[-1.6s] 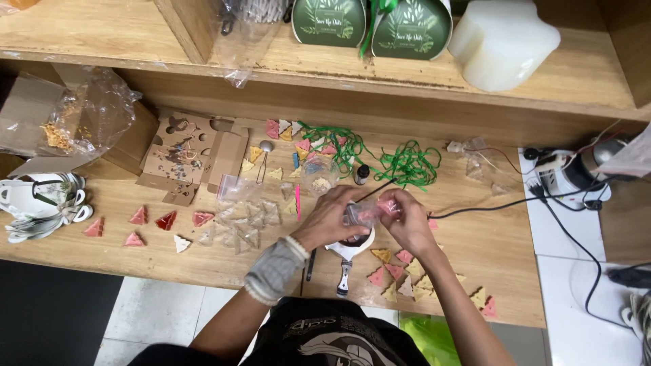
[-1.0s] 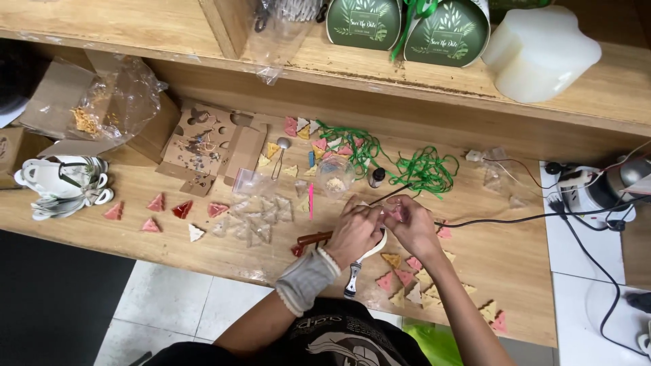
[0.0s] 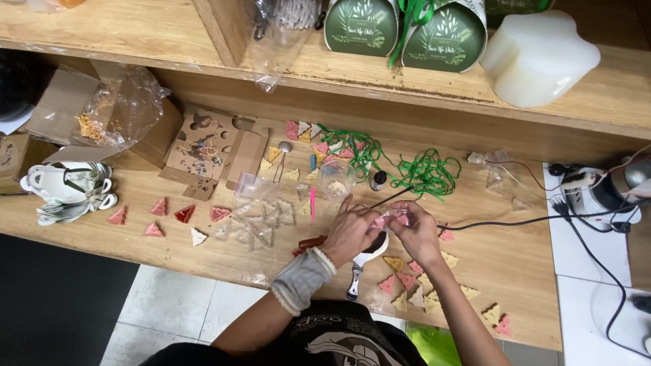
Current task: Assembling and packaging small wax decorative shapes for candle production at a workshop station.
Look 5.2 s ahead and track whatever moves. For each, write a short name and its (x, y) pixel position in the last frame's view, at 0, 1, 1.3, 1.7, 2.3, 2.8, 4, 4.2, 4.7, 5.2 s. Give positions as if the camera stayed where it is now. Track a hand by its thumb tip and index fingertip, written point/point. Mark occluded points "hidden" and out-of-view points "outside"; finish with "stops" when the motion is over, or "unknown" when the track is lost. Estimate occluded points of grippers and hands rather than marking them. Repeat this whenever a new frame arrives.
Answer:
small clear zip bag: (387, 220) (385, 224) (383, 225) (382, 223) (382, 228) (386, 229) (374, 220) (370, 216) (369, 220) (380, 218)
loose pink wax pieces: (398, 219) (394, 224) (398, 225) (378, 229) (388, 230) (398, 229) (374, 223) (372, 225) (367, 229) (371, 231)
left hand: (381, 236)/(379, 213) (382, 244)/(374, 204) (384, 248)/(378, 207) (362, 251)/(355, 202) (377, 251)/(374, 208) (385, 251)/(378, 204) (382, 247)/(364, 199) (377, 230)/(367, 203) (368, 242)/(373, 201) (370, 232)/(384, 214)

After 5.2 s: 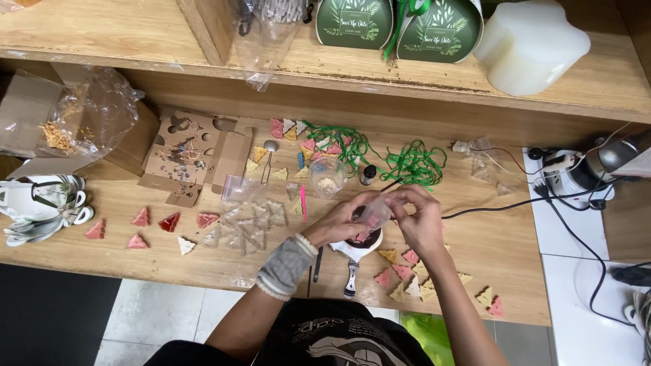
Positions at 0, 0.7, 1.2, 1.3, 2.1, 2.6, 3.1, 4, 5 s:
small clear zip bag: (375, 212) (377, 213) (379, 209) (378, 213) (366, 224) (314, 225) (314, 233) (343, 252) (497, 279)
left hand: (366, 227)/(379, 208) (372, 223)/(366, 206) (363, 232)/(336, 194) (357, 225)/(334, 193) (343, 213)/(346, 212) (293, 218)/(296, 216) (294, 224)/(295, 223) (331, 231)/(329, 234) (490, 250)/(479, 244)
right hand: (382, 205)/(385, 197) (388, 199)/(391, 202) (403, 195)/(404, 197) (403, 197)/(404, 199) (402, 223)/(396, 217) (398, 212)/(380, 212) (369, 220)/(368, 213) (351, 227)/(350, 228) (495, 269)/(500, 256)

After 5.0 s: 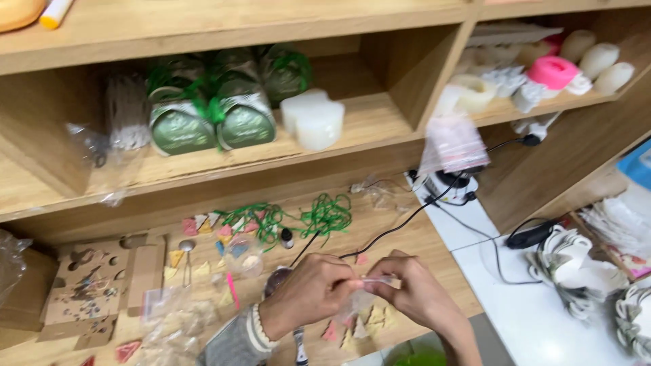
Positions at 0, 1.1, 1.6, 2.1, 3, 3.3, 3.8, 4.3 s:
small clear zip bag: (360, 297) (457, 133) (453, 151) (459, 149) stops
left hand: (355, 275)/(351, 273) (462, 96)/(464, 74) (450, 114)/(454, 94) (526, 166)/(559, 131) outside outside outside outside
right hand: (371, 289)/(373, 277) (479, 167)/(462, 133) (474, 166)/(479, 137) (517, 199)/(539, 168) outside outside outside outside

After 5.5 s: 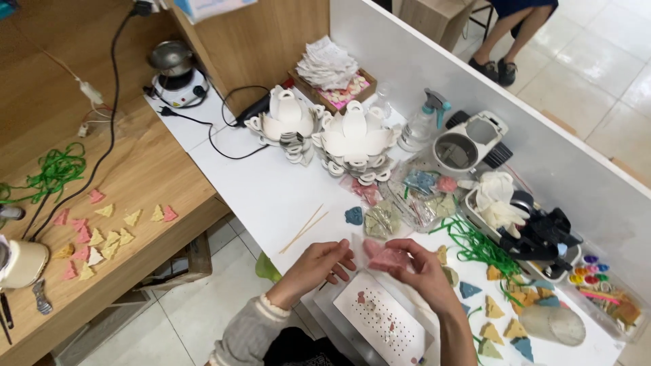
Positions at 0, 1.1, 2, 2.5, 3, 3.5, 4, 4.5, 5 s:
zip bag of pink wax: (386, 257) (63, 356) outside outside outside outside outside outside outside
left hand: (342, 249)/(346, 256) (42, 352)/outside outside outside outside outside outside outside outside
right hand: (395, 263)/(391, 245) (60, 359)/(69, 364) outside outside outside outside outside outside outside

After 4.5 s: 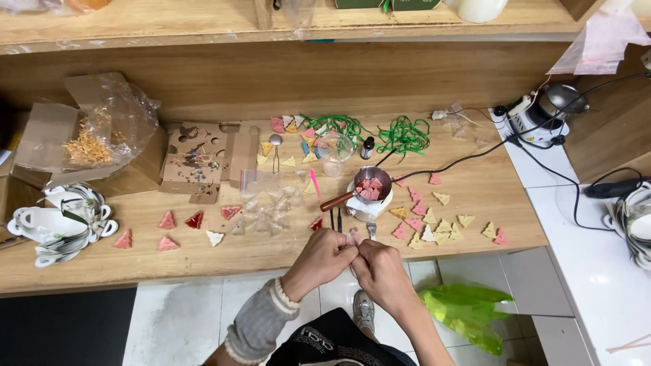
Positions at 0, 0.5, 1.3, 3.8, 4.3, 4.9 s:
zip bag of pink wax: (354, 240) (371, 219) (391, 162) outside outside outside
left hand: (352, 246)/(343, 257) (367, 229)/(354, 223) (406, 169)/(388, 139) outside outside outside
right hand: (356, 259)/(360, 259) (382, 219)/(390, 225) (434, 165)/(431, 163) unknown

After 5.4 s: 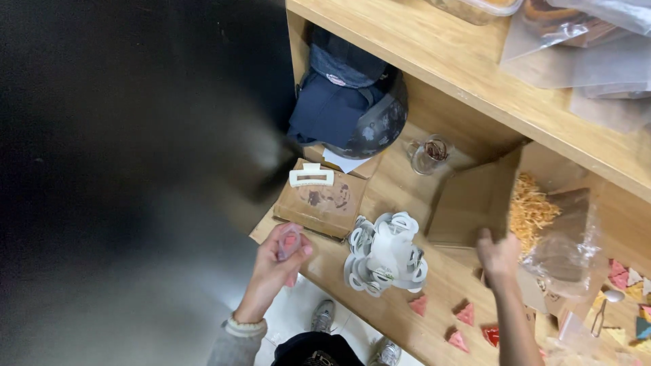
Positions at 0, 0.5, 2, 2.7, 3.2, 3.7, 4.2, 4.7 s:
zip bag of pink wax: (290, 250) (362, 219) hidden hidden hidden hidden outside outside
cardboard box of shredded paper: (514, 211) (467, 220) (474, 214) (474, 214) (474, 214) (474, 214) (474, 214) (471, 222)
clear glass with brown pieces: (429, 155) (429, 155) outside hidden hidden hidden hidden hidden
left hand: (306, 249)/(300, 230) (377, 227)/(374, 211) unknown
right hand: (482, 231)/(483, 232) (467, 288)/(456, 260) outside unknown

